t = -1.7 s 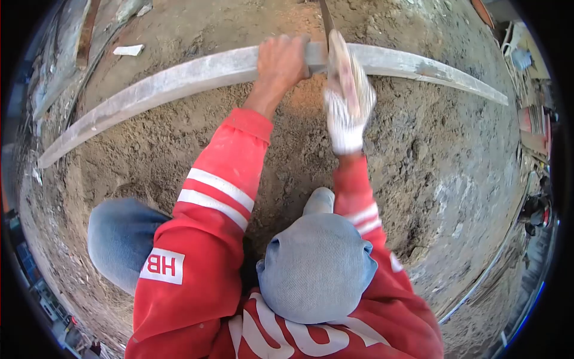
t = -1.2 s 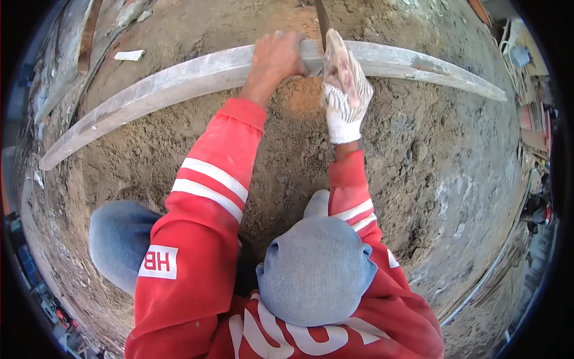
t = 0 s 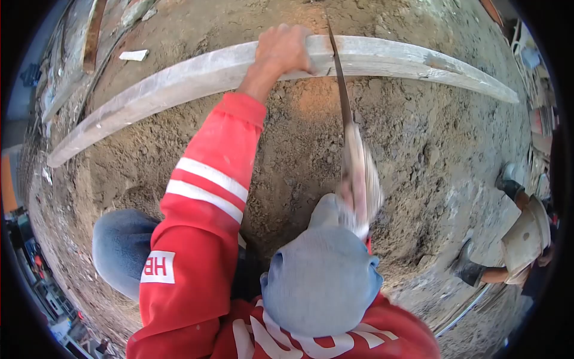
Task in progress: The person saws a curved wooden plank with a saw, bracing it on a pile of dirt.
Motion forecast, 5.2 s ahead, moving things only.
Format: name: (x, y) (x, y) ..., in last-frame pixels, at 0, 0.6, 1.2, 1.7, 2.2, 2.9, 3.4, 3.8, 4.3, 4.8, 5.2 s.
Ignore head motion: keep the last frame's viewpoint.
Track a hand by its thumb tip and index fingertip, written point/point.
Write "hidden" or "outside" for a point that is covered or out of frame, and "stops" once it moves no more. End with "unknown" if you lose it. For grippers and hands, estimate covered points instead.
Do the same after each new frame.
hand saw with wooden handle: (348, 121) (349, 139) (334, 31) (336, 41) (338, 51) (343, 74) (344, 94) (341, 65) (335, 34) (346, 142) (343, 91)
right hand: (342, 171)/(356, 148) (342, 181)/(358, 158) (330, 80)/(345, 49) (336, 100)/(350, 74) (329, 108)/(346, 77) (339, 133)/(352, 105) (344, 161)/(355, 127) (331, 124)/(346, 97) (334, 81)/(347, 54) (335, 199)/(353, 169) (339, 146)/(354, 122)

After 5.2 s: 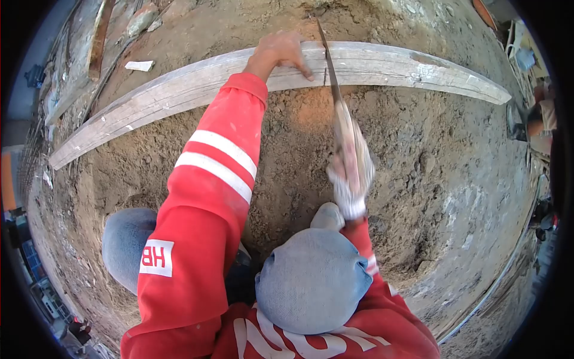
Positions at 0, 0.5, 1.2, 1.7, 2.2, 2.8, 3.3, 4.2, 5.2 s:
hand saw with wooden handle: (339, 103) (339, 102) (338, 113) (337, 97) (332, 67) (332, 60) (339, 88) (334, 75) (344, 125)
left hand: (305, 72)/(298, 49) (307, 78)/(297, 52) (305, 75)/(297, 51) (307, 80)/(299, 58) (307, 78)/(299, 53) (306, 78)/(301, 49) (305, 85)/(299, 59) (306, 84)/(300, 56) (306, 84)/(298, 61)
right hand: (336, 155)/(349, 131) (339, 163)/(348, 134) (337, 151)/(350, 128) (332, 148)/(346, 116) (325, 128)/(341, 100) (328, 118)/(340, 87) (339, 146)/(352, 112) (336, 133)/(349, 105) (346, 159)/(354, 134)

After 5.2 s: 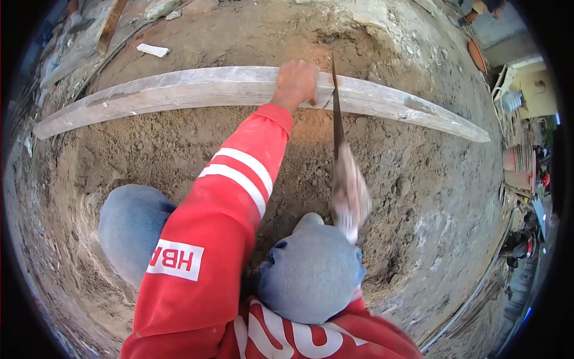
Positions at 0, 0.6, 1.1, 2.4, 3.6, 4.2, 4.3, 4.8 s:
hand saw with wooden handle: (340, 142) (336, 148) (333, 159) (349, 116) (341, 119) (338, 141) (344, 83) (343, 79)
left hand: (310, 102)/(307, 81) (313, 95)/(304, 78) (310, 93)/(306, 70) (311, 98)/(311, 85) (311, 97)/(309, 74) (308, 96)/(306, 69) stops
right hand: (337, 172)/(348, 151) (332, 173)/(339, 154) (326, 195)/(337, 175) (347, 165)/(361, 132) (333, 167)/(351, 135) (327, 175)/(345, 146) (325, 128)/(348, 102) (325, 121)/(348, 98)

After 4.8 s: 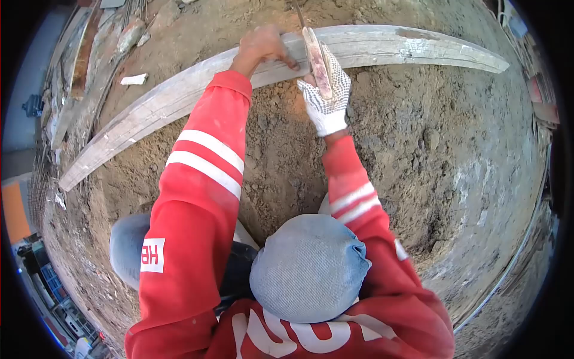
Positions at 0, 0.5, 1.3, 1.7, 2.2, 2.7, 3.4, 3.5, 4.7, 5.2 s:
hand saw with wooden handle: (309, 38) (314, 47) (312, 40) (308, 35) (313, 44) (321, 74) (317, 74) (307, 37) (352, 102) (338, 109)
left hand: (292, 66)/(279, 42) (289, 62)/(279, 41) (294, 71)/(281, 42) (294, 70)/(280, 41) (294, 68)/(281, 44) (287, 62)/(280, 47) (294, 71)/(281, 45) (292, 67)/(277, 41) (300, 79)/(285, 54) (297, 79)/(285, 53)
right hand: (308, 92)/(322, 57) (307, 100)/(322, 63) (306, 98)/(321, 63) (315, 89)/(322, 58) (312, 92)/(323, 61) (314, 132)/(332, 97) (322, 123)/(326, 92) (306, 79)/(313, 52) (358, 165)/(368, 133) (343, 177)/(349, 150)

